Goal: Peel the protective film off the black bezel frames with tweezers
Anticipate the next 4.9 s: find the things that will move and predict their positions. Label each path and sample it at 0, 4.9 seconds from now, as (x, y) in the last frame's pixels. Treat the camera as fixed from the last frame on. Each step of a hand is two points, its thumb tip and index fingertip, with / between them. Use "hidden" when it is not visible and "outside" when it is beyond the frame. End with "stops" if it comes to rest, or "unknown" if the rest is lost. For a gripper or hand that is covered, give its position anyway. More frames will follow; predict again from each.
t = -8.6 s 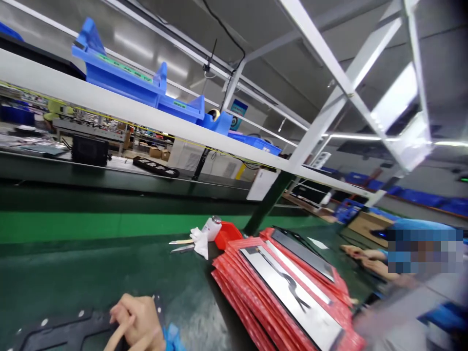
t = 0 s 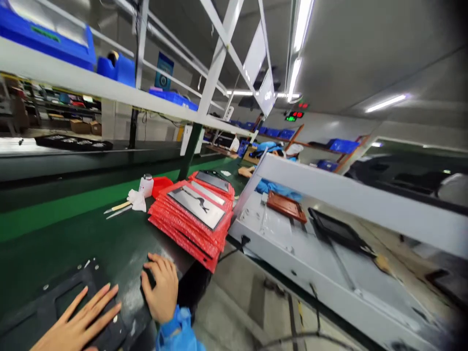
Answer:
black bezel frame: (215, 178) (229, 163)
left hand: (101, 342)/(119, 311) (232, 169)/(231, 171)

